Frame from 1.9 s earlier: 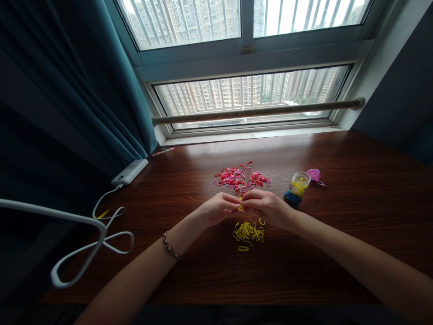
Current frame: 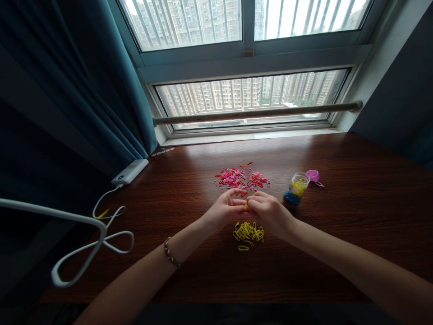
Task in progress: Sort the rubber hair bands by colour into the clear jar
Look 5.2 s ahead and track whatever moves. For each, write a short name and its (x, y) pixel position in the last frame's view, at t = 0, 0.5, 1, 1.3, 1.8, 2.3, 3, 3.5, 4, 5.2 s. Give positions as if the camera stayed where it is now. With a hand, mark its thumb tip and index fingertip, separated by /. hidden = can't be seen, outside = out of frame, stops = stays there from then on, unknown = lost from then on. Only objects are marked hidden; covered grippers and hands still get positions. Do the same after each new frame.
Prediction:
bunch of yellow hair bands: (246, 207) (301, 172) (300, 178) (300, 181) (300, 181) (300, 181) hidden hidden hidden hidden
bunch of yellow hair bands: (248, 233) (248, 233) (248, 233) (248, 233) (248, 233) (248, 233) (247, 232) (247, 228) (252, 222) (303, 173)
left hand: (250, 209)/(248, 194) (252, 209)/(252, 206) (250, 207)/(251, 206) (250, 208)/(251, 206) (248, 206)/(249, 203) (242, 209)/(241, 204) (235, 239)/(234, 227) (250, 236)/(252, 231) (251, 221)/(252, 223) (254, 214)/(254, 208)
right hand: (246, 209)/(249, 216) (306, 170)/(305, 173) (303, 171)/(299, 177) (302, 173)/(298, 175) (301, 169)/(298, 172) (267, 227)/(269, 223) (266, 237)/(263, 235) (253, 229)/(250, 233) (252, 228)/(248, 227) (308, 163)/(304, 169)

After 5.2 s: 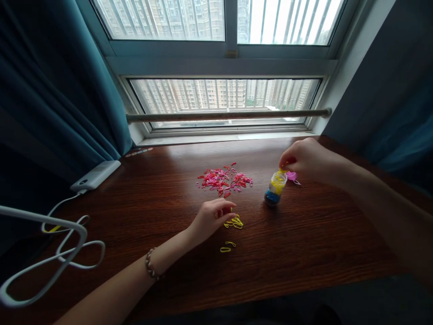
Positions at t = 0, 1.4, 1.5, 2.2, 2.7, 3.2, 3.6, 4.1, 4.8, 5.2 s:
bunch of yellow hair bands: (234, 222) (234, 222) (234, 222) (234, 222) (233, 217) (234, 221) (234, 223) (235, 222) (234, 204) (265, 171)
left hand: (236, 215)/(236, 209) (231, 227)/(230, 212) (230, 229)/(231, 214) (229, 219)/(225, 220) (227, 207)/(224, 210) (233, 213)/(233, 214) (234, 218)/(236, 220) (235, 226)/(235, 225) (237, 208)/(233, 209) (263, 172)/(260, 173)
right hand: (284, 164)/(281, 170) (278, 171)/(277, 176) (278, 171)/(277, 174) (238, 244)/(242, 244) (238, 231)/(236, 234) (237, 223)/(236, 226) (239, 222)/(234, 225) (240, 221)/(236, 226) (287, 193)/(290, 188) (277, 190)/(283, 171)

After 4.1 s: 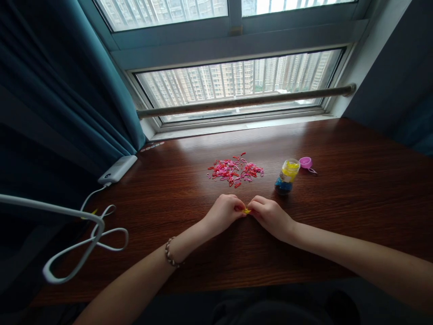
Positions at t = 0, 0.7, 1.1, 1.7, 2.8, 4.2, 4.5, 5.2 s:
clear plastic jar: (287, 176) (287, 176) (287, 176) (287, 177) (287, 178) (296, 169) stops
bunch of yellow hair bands: (246, 211) (244, 194) (276, 159) (289, 168) (286, 171) hidden hidden hidden
left hand: (246, 214)/(246, 214) (247, 197)/(244, 198) (275, 159)/(272, 161) (293, 164)/(295, 166) (284, 187)/(284, 177) (219, 175)/(219, 174) (208, 171)/(209, 171) (206, 173)/(209, 171)
right hand: (251, 210)/(248, 214) (302, 181)/(306, 176) (291, 178)/(297, 158) (293, 174)/(298, 159) (292, 174)/(295, 160) (300, 166)/(312, 149) (297, 167)/(309, 149) (243, 180)/(238, 178)

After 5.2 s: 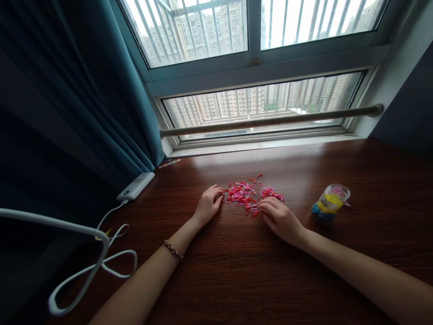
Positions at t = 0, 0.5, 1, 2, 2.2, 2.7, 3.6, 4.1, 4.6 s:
pink hair band: hidden hidden (266, 205) (268, 239) stops
pink hair band: hidden hidden hidden hidden (240, 204) (259, 236) (262, 238) stops
light pink hair band: hidden hidden hidden hidden hidden hidden (242, 210) (257, 243) (258, 244)
left hand: (221, 197)/(225, 194) (223, 198)/(223, 199) (235, 205)/(233, 208) (237, 212)/(244, 206) (236, 211)/(244, 205) (251, 241)/(257, 237) (241, 213)/(245, 213) (256, 249)/(257, 247) (245, 229)/(244, 220)
right hand: (264, 210)/(258, 208) (273, 203)/(268, 202) (270, 207)/(267, 204) (267, 208)/(259, 208) (266, 211)/(254, 206) (268, 208)/(256, 202) (270, 216)/(259, 219) (266, 214)/(253, 211) (267, 219)/(267, 236)

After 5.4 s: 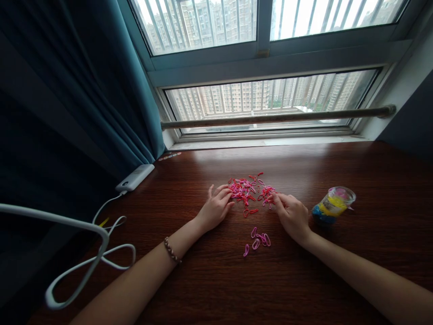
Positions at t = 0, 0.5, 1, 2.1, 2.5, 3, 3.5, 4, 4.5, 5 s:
left hand: (233, 203)/(236, 196) (242, 220)/(242, 219) (246, 237)/(250, 235) (241, 221)/(244, 219) (234, 206)/(240, 197) (233, 205)/(240, 198) (232, 203)/(232, 203) (245, 226)/(249, 224) (235, 206)/(239, 199) (231, 202)/(235, 199)
right hand: (274, 197)/(270, 203) (267, 204)/(264, 208) (267, 201)/(268, 202) (272, 202)/(268, 202) (264, 244)/(252, 243) (270, 207)/(267, 207) (271, 204)/(267, 198) (268, 204)/(267, 200) (254, 225)/(246, 210) (258, 212)/(250, 202)

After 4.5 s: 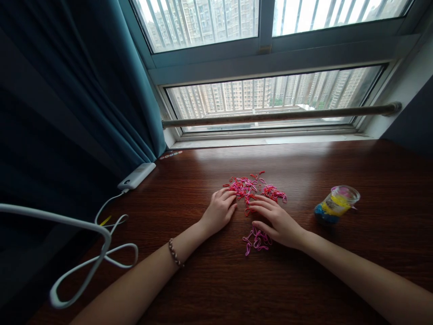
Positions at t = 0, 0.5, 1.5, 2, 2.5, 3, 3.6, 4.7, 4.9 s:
left hand: (236, 205)/(241, 198) (232, 201)/(237, 198) (244, 213)/(246, 213) (236, 202)/(238, 203) (234, 199)/(238, 195) (233, 199)/(238, 196) (229, 196)/(226, 197) (254, 228)/(256, 229) (263, 249)/(269, 248)
right hand: (256, 224)/(248, 209) (259, 211)/(251, 201) (256, 217)/(249, 206) (248, 223)/(247, 201) (248, 221)/(247, 200) (249, 217)/(247, 198) (249, 194)/(244, 194) (268, 259)/(255, 243) (281, 219)/(273, 216)

